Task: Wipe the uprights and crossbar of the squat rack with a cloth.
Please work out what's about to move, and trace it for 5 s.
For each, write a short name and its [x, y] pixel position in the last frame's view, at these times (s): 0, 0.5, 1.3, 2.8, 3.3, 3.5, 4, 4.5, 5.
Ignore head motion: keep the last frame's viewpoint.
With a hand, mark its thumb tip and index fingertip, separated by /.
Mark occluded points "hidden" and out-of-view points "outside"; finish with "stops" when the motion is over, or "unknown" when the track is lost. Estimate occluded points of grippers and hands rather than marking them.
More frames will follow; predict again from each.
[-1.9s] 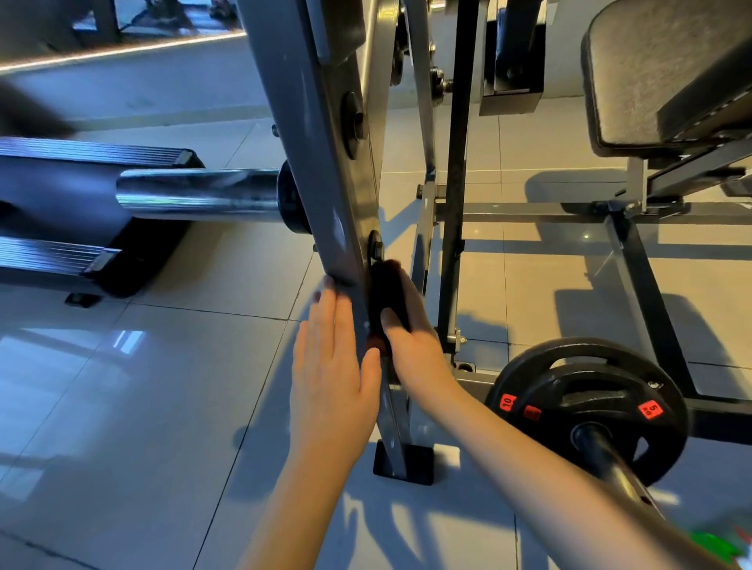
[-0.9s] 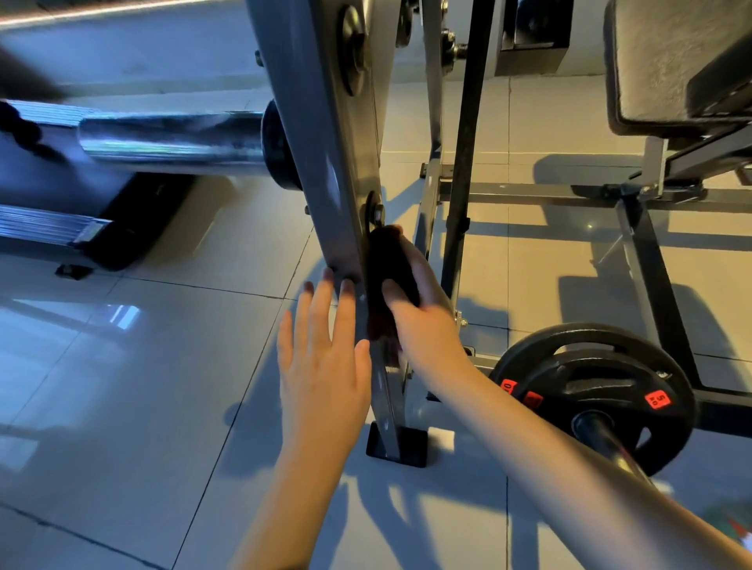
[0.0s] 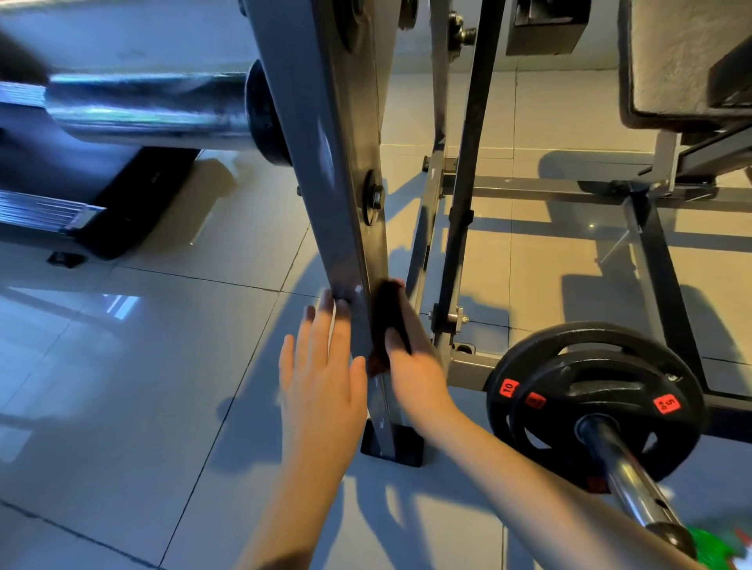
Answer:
dark red cloth: [387, 320] [387, 357] [389, 355] [389, 357] [395, 390] [393, 368] [395, 396] stops
left hand: [354, 357]/[341, 301] [357, 355]/[344, 303] [357, 368]/[350, 325] [363, 355]/[352, 321] [359, 386]/[359, 346] [359, 391]/[359, 348] [363, 401]/[362, 366] [364, 404]/[363, 371] [364, 403]/[363, 373]
right hand: [393, 322]/[394, 285] [390, 328]/[377, 305] [393, 351]/[392, 313] [388, 361]/[398, 332] [390, 388]/[395, 359] [391, 373]/[397, 342] [390, 399]/[398, 382] [396, 391]/[396, 380] [395, 405]/[396, 384]

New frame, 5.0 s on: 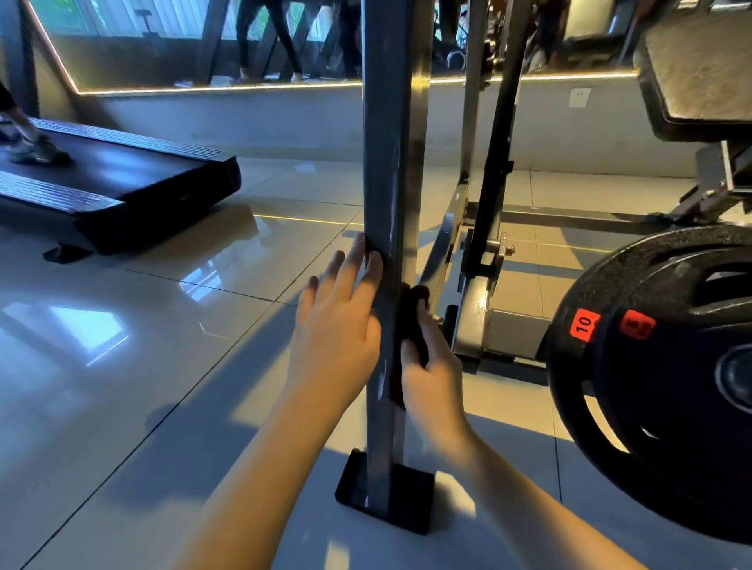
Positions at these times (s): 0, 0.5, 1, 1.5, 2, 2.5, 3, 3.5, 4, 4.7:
dark red cloth: [407, 335] [404, 370] [397, 429] [402, 413] [403, 383] [404, 413] [401, 410] [377, 383] [382, 408] [388, 423]
left hand: [364, 306]/[371, 250] [364, 310]/[369, 255] [376, 326]/[374, 277] [384, 352]/[375, 295] [378, 358]/[369, 305] [387, 383]/[373, 329] [361, 377]/[371, 348] [333, 380]/[360, 373] [349, 413]/[367, 411] [343, 433]/[374, 426]
right hand: [407, 345]/[412, 303] [406, 369]/[411, 336] [395, 400]/[406, 369] [401, 389]/[408, 359] [403, 388]/[412, 346] [398, 424]/[408, 377] [402, 405]/[412, 368] [387, 399]/[365, 386] [385, 398]/[367, 387] [373, 413]/[361, 400]

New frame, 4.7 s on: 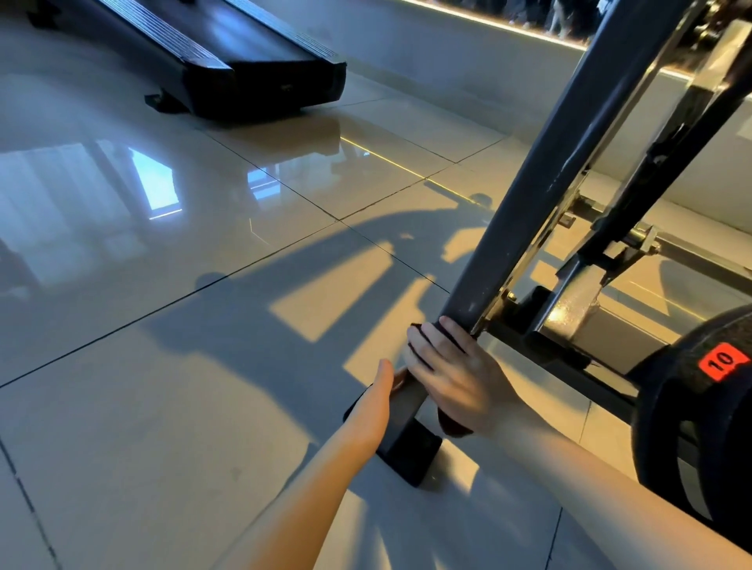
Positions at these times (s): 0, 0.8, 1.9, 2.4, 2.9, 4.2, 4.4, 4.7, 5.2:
dark red cloth: [437, 370] [422, 369] [431, 359] [454, 323] [486, 259] [536, 199] [566, 107] [604, 40] outside
left hand: [386, 361]/[415, 368] [380, 364]/[408, 368] [395, 361]/[409, 364] [403, 340]/[414, 339] [423, 299]/[441, 302] [471, 215]/[485, 221] [491, 175]/[506, 178] [514, 159]/[507, 175] [555, 79]/[576, 88]
right hand: [426, 355]/[416, 337] [432, 350]/[421, 330] [439, 333]/[425, 319] [462, 291]/[444, 275] [504, 232]/[491, 198] [536, 162]/[509, 142] [584, 77]/[583, 24] outside [559, 60]/outside

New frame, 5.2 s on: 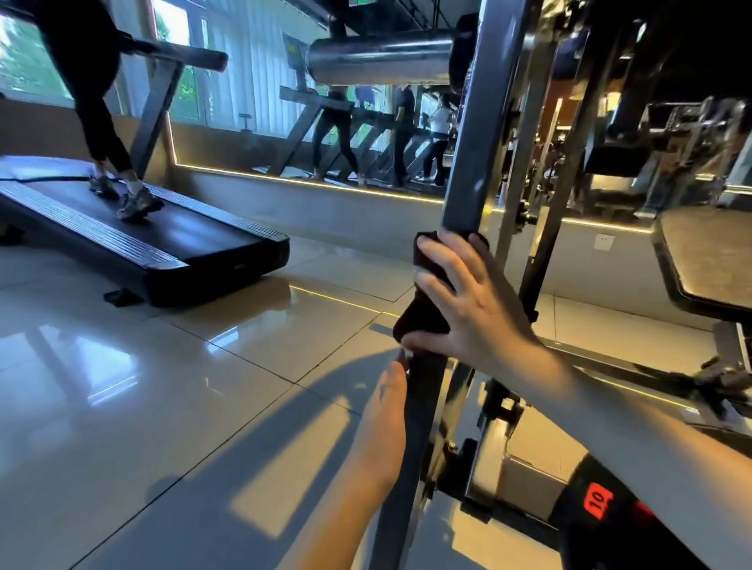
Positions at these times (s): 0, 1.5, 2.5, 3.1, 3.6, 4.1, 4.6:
dark red cloth: [428, 294] [437, 217] [447, 187] [449, 195] [451, 191] [458, 160] [479, 80]
left hand: [397, 362]/[419, 346] [420, 339]/[446, 334] [454, 322]/[413, 296] [460, 311]/[439, 258] [459, 305]/[439, 255] [472, 303]/[437, 256] [478, 297]/[437, 263]
right hand: [407, 327]/[420, 268] [431, 245]/[426, 236] [439, 209]/[430, 197] [442, 212]/[432, 206] [444, 208]/[433, 203] [455, 187]/[439, 167] [481, 105]/[457, 90]

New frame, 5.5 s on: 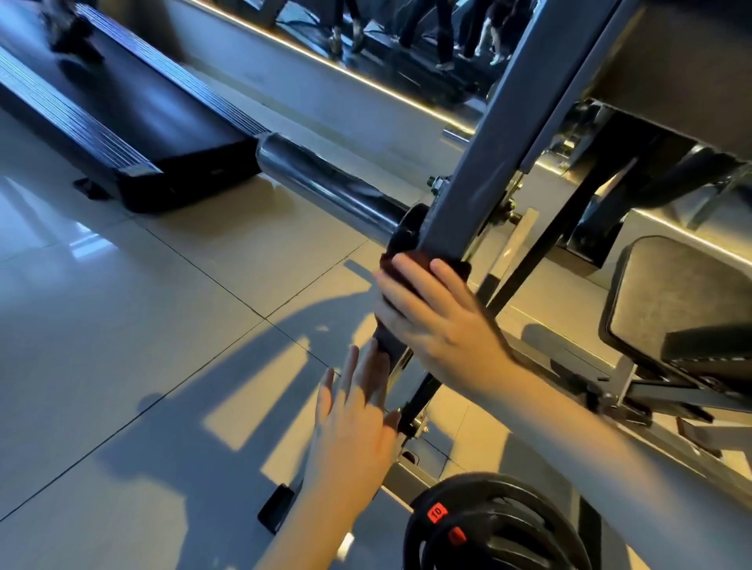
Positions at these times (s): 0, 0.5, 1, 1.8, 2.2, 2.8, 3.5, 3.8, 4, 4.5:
dark red cloth: [417, 277] [430, 237] [464, 190] [440, 224] [459, 196] [503, 111] outside outside [575, 15] outside
left hand: [393, 411]/[374, 362] [401, 380]/[387, 326] [371, 288]/[370, 211] [372, 237]/[375, 207] [371, 233]/[371, 205] [373, 201]/[370, 191] [373, 193]/[359, 221] [376, 172]/[367, 206] [412, 122]/[447, 105] outside
right hand: [409, 306]/[381, 288] [425, 272]/[400, 248] [452, 231]/[429, 186] [435, 253]/[403, 227] [450, 227]/[414, 192] [481, 141]/[475, 73] outside outside [548, 28]/outside outside

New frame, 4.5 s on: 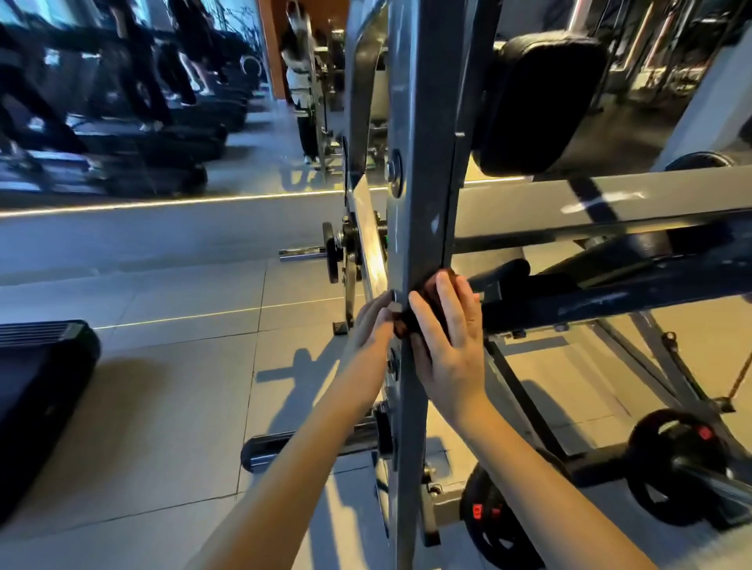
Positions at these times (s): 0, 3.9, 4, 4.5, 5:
dark red cloth: [430, 303] [450, 178] [470, 167] [479, 204] [491, 198]
left hand: [388, 311]/[404, 291] [384, 182]/[397, 144] [402, 203]/[396, 147] [426, 210]/[389, 142] [424, 205]/[393, 141]
right hand: [418, 316]/[419, 285] [444, 180]/[462, 140] [474, 174]/[484, 139] [476, 192]/[470, 178] [502, 185]/[496, 177]

